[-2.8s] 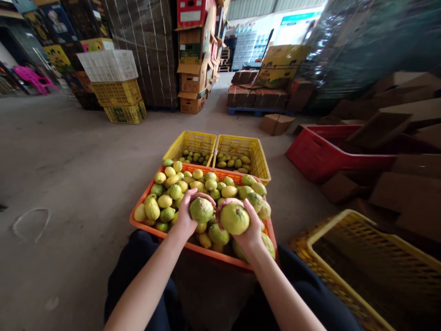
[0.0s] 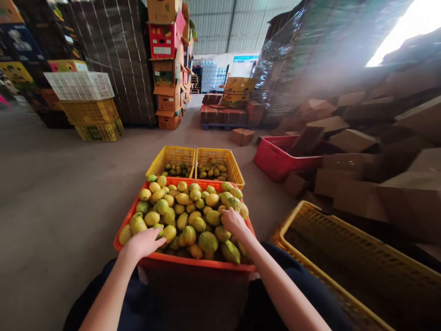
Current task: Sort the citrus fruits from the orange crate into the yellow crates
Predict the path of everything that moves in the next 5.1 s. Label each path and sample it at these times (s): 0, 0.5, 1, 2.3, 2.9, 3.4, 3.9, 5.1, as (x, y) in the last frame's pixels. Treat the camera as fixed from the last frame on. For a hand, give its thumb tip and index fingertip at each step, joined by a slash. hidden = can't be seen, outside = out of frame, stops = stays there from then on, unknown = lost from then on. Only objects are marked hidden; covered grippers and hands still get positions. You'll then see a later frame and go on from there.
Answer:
small blemished yellow citrus: hidden (209, 224) (190, 205) (154, 209) (191, 211) (201, 214) (194, 211) (191, 208)
large round yellow citrus: hidden hidden hidden hidden (213, 209) (219, 218) (214, 215) (216, 213)
left hand: (164, 239)/(166, 231) (206, 241)/(200, 211) (182, 194)/(190, 199) (146, 202)/(149, 199) (183, 200)/(189, 199) (197, 200)/(209, 208) (188, 199)/(194, 191) (189, 198)/(188, 198)

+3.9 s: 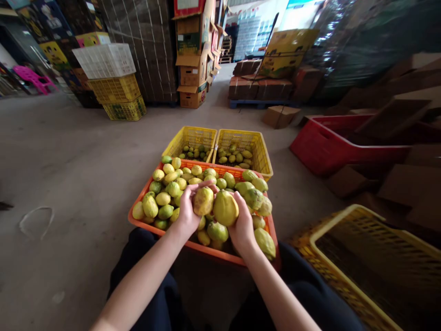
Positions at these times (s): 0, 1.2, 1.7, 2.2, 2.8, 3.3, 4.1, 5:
small blemished yellow citrus: (203, 200) (200, 196) (202, 197) (199, 196) (196, 196) (194, 192) (197, 195) (194, 189)
large round yellow citrus: (225, 208) (228, 205) (229, 206) (227, 207) (231, 209) (236, 208) stops
left hand: (198, 186)/(205, 178) (200, 185)/(198, 184) (196, 187)/(203, 182) (193, 189)/(198, 185) (188, 184)/(195, 185) (188, 180)/(194, 181) (192, 186)/(198, 181) (190, 181)/(200, 182)
right hand: (230, 192)/(225, 195) (230, 191)/(229, 194) (231, 191)/(232, 192) (231, 195)/(232, 196) (236, 198)/(234, 198) (241, 197)/(238, 197) (240, 200)/(237, 198) unknown

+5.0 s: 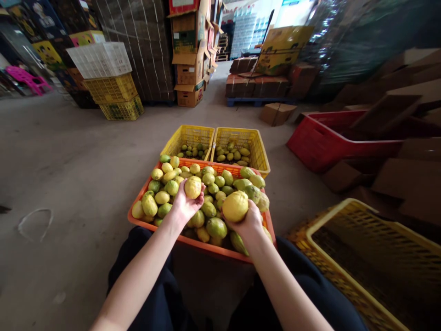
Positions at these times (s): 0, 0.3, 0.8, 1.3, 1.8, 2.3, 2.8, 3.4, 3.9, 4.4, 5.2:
large round yellow citrus: (234, 205) (234, 205) (234, 204) (235, 202) (236, 202) (234, 203) (232, 201) (233, 201) (233, 202) (236, 192) (235, 194)
left hand: (188, 179)/(198, 180) (188, 181)/(196, 179) (189, 180)/(199, 179) (192, 182)/(201, 182) (186, 181)/(189, 178) (188, 179)/(195, 178) (189, 178)/(196, 178) (187, 177)/(197, 180) (191, 180)/(201, 181) (205, 185)/(193, 174) (193, 177)/(202, 176)

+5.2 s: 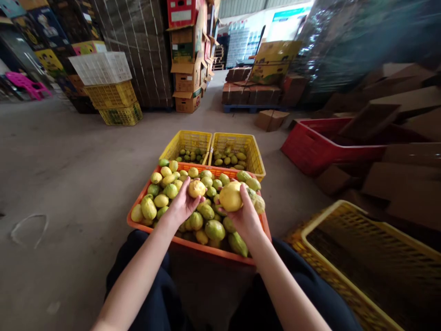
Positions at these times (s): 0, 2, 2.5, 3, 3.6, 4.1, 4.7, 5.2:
large round yellow citrus: (232, 196) (231, 158) hidden hidden hidden hidden hidden hidden
oval pale yellow citrus: hidden hidden hidden hidden hidden hidden (229, 190) (206, 187)
large bumpy elongated yellow-green citrus: hidden hidden hidden hidden hidden hidden (230, 218) (248, 193)
left hand: (192, 180)/(200, 179) (172, 212)/(171, 205) (171, 216)/(169, 207) (173, 208)/(171, 203) (173, 208)/(170, 202) (183, 205)/(182, 194) (230, 235)/(231, 204) (212, 197)/(204, 179)
right hand: (235, 184)/(231, 182) (239, 156)/(232, 162) unknown

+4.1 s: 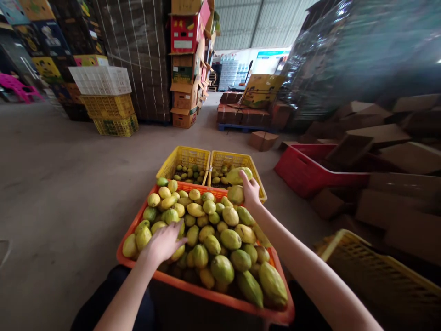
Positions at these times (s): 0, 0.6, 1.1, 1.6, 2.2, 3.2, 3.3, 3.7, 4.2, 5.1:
oval pale yellow citrus: hidden (244, 229) (217, 223) (223, 231) (223, 236) (219, 238) (220, 237) (222, 234) (220, 234) (223, 228)
large bumpy elongated yellow-green citrus: hidden (249, 267) (267, 235) (260, 239) (252, 245) (245, 249) (247, 249) (246, 249) (245, 249) (253, 237)
left hand: (185, 237)/(183, 222) (250, 291)/(247, 247) (226, 238)/(214, 212) (234, 248)/(222, 218) (225, 223)/(224, 218) (214, 215)/(221, 238) (212, 217)/(224, 234) (214, 219)/(228, 239) (213, 219)/(227, 232) (238, 251)/(225, 215)

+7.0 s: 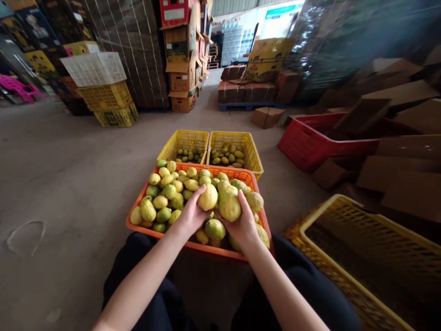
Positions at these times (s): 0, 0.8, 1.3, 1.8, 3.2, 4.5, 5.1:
oval pale yellow citrus: (207, 197) (199, 195) (195, 194) (195, 193) (197, 185) (201, 188) (193, 195)
left hand: (204, 186)/(207, 184) (194, 180)/(200, 186) (190, 184)/(201, 186) (189, 180)/(194, 183) (206, 188)/(192, 175) (202, 187)/(199, 174) (187, 185)/(200, 187)
right hand: (234, 188)/(227, 190) (232, 188)/(223, 190) (231, 190)/(227, 190) (229, 191)/(228, 191) (221, 199)/(235, 188) (228, 196)/(235, 190) (227, 192)/(221, 195)

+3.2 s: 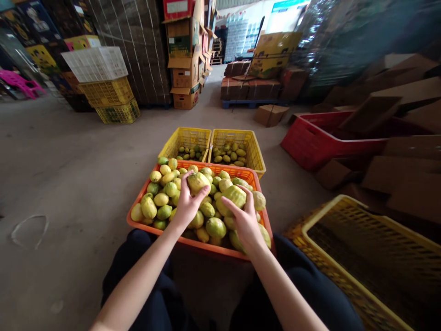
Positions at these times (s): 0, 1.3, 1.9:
oval pale yellow citrus: (198, 183) (202, 186) (193, 193)
large bumpy elongated yellow-green citrus: (234, 197) (233, 196) (227, 208)
left hand: (208, 186)/(194, 173) (203, 185)/(200, 172) (188, 183)/(201, 185)
right hand: (222, 198)/(237, 186) (229, 195)/(237, 189) (229, 191)/(223, 193)

